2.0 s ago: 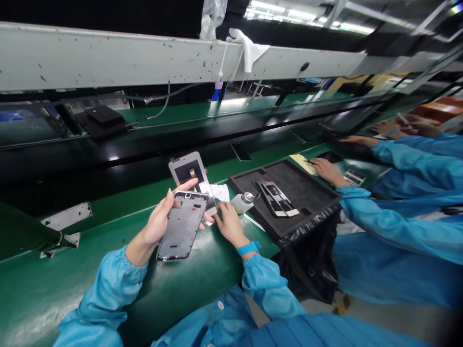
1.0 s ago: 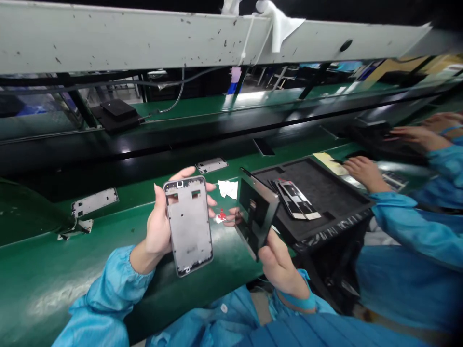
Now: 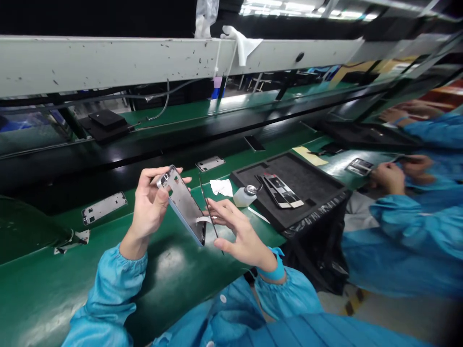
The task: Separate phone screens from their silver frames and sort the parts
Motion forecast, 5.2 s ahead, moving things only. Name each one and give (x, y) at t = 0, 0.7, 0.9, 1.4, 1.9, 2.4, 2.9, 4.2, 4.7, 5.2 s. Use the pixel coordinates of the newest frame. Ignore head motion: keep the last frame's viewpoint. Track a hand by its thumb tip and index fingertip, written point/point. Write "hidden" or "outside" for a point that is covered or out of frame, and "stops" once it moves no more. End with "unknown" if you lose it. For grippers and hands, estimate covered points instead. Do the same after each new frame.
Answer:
silver phone frame: (183, 205) (181, 205) (179, 207) (191, 224) (200, 224) (170, 200) (170, 199) (207, 225) (219, 180) (221, 154)
black phone screen: (209, 209) (189, 200) (183, 200) (192, 224) (200, 227) (170, 201) (170, 201) (203, 227) (222, 178) (224, 151)
left hand: (166, 188)/(167, 172) (180, 189)/(177, 179) (176, 192)/(173, 176) (181, 177)/(204, 188) (201, 192)/(212, 195) (145, 164)/(159, 168) (124, 171)/(150, 168) (204, 189)/(219, 197) (210, 142)/(222, 150) (216, 129)/(214, 132)
right hand: (215, 245)/(204, 200) (191, 239)/(189, 191) (182, 239)/(179, 196) (210, 189)/(192, 188) (205, 191)/(204, 211) (194, 214)/(189, 237) (180, 225)/(192, 244) (227, 198)/(199, 205) (313, 185)/(278, 176) (286, 187)/(284, 183)

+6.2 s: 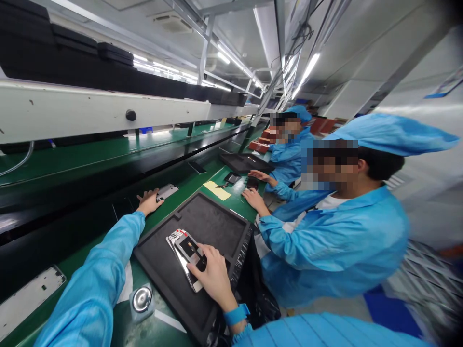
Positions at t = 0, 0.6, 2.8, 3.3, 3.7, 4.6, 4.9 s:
silver phone frame: (166, 192) (83, 237) hidden (40, 250) (12, 290) outside (42, 341)
black phone screen: (189, 251) (193, 253) hidden hidden hidden hidden outside
left hand: (165, 199)/(159, 191) (4, 227)/(46, 220) unknown

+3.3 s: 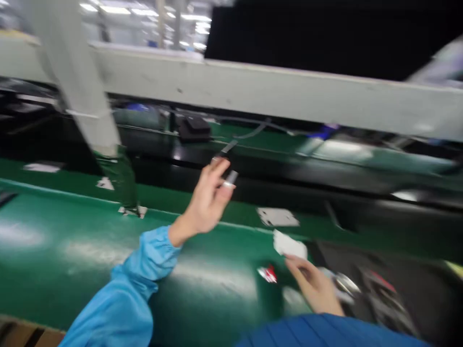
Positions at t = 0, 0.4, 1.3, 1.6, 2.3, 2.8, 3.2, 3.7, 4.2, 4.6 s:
silver phone frame: (229, 180) (251, 196) (276, 267) (250, 226) (259, 222) (274, 227) (284, 242) (282, 236) (276, 265) (290, 282)
black phone screen: (223, 154) (256, 168) (304, 228) (314, 252) (276, 257) (283, 252) (273, 235) (272, 227) (274, 265) (281, 280)
left hand: (230, 192)/(233, 162) (244, 196)/(246, 167) (258, 206)/(296, 222) (228, 175)/(255, 183) (239, 186)/(247, 175) (259, 210)/(251, 187) (281, 224)/(267, 204) (277, 220)/(265, 200) (264, 209)/(287, 230) (293, 243)/(300, 255)
right hand: (290, 259)/(288, 273) (279, 264)/(281, 276) (301, 265)/(281, 279) (333, 286)/(281, 248) (273, 291)/(278, 246) (279, 295)/(279, 240) (267, 274)/(265, 224) (253, 265)/(256, 222) (308, 244)/(263, 225) (300, 248)/(268, 260)

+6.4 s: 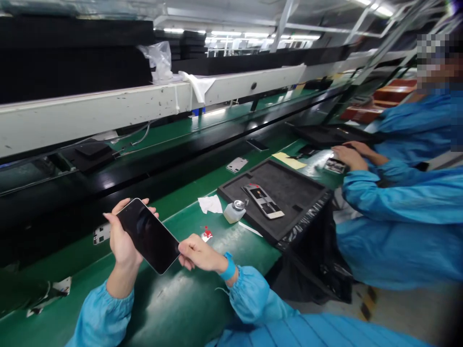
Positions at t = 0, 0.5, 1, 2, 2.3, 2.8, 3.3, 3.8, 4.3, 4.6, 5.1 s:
silver phone frame: (148, 235) (184, 191) (195, 178) hidden hidden hidden hidden hidden hidden hidden hidden
black phone screen: (148, 235) (200, 184) (216, 168) (214, 164) stops
silver phone frame: (237, 165) (237, 165) (237, 165) (194, 175) (174, 180) (153, 213) (156, 214) (181, 230) (196, 247) (200, 235) (215, 232)
black phone screen: (264, 201) (265, 197) (261, 198) (258, 195) (256, 192) (256, 193) (267, 189) (284, 183) (195, 190) (195, 193) (213, 222)
left hand: (108, 207)/(130, 203) (173, 168)/(176, 171) (203, 160)/(193, 157) unknown
right hand: (177, 248)/(186, 267) (269, 196)/(269, 196) (267, 207)/(270, 194) (261, 205)/(270, 192) (253, 202)/(265, 191) (251, 203)/(260, 194) unknown

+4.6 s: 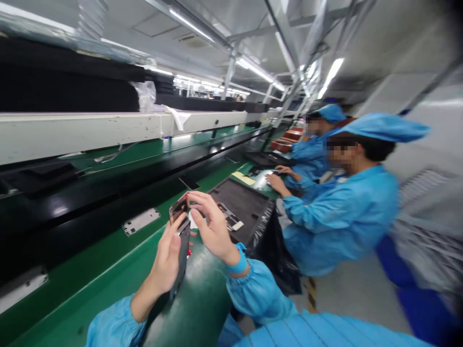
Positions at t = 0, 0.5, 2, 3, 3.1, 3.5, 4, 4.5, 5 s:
silver phone frame: (181, 255) (194, 252) (126, 281) (97, 305) (104, 284) (85, 246) (102, 237) (130, 235) (142, 232)
black phone screen: (179, 209) (197, 237) (164, 214) (215, 224) (209, 227) (181, 241) (179, 245) (169, 238) (160, 228)
left hand: (179, 230)/(188, 214) (200, 252)/(198, 222) (126, 215)/(173, 213) (92, 235)/(146, 218) (96, 229)/(139, 209) (89, 219)/(109, 199) (94, 222)/(112, 205) (120, 224)/(123, 209) (137, 218)/(138, 208)
right hand: (192, 211)/(185, 200) (206, 209)/(202, 213) (195, 233)/(189, 234) (223, 235)/(198, 231) unknown

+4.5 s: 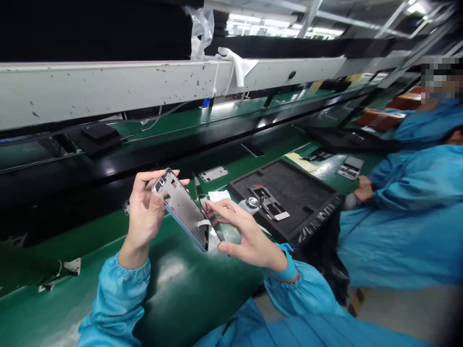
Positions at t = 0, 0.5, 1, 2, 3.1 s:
silver phone frame: (183, 209) (189, 209) (188, 207) hidden (193, 210)
black phone screen: (207, 213) (196, 201) (192, 205) (193, 212) (193, 210)
left hand: (162, 192)/(163, 176) (176, 188)/(176, 177) (176, 179)/(175, 174) unknown
right hand: (220, 252)/(205, 203) (202, 231)/(194, 191) (193, 229)/(188, 191) (204, 212)/(196, 183) (210, 211)/(201, 230)

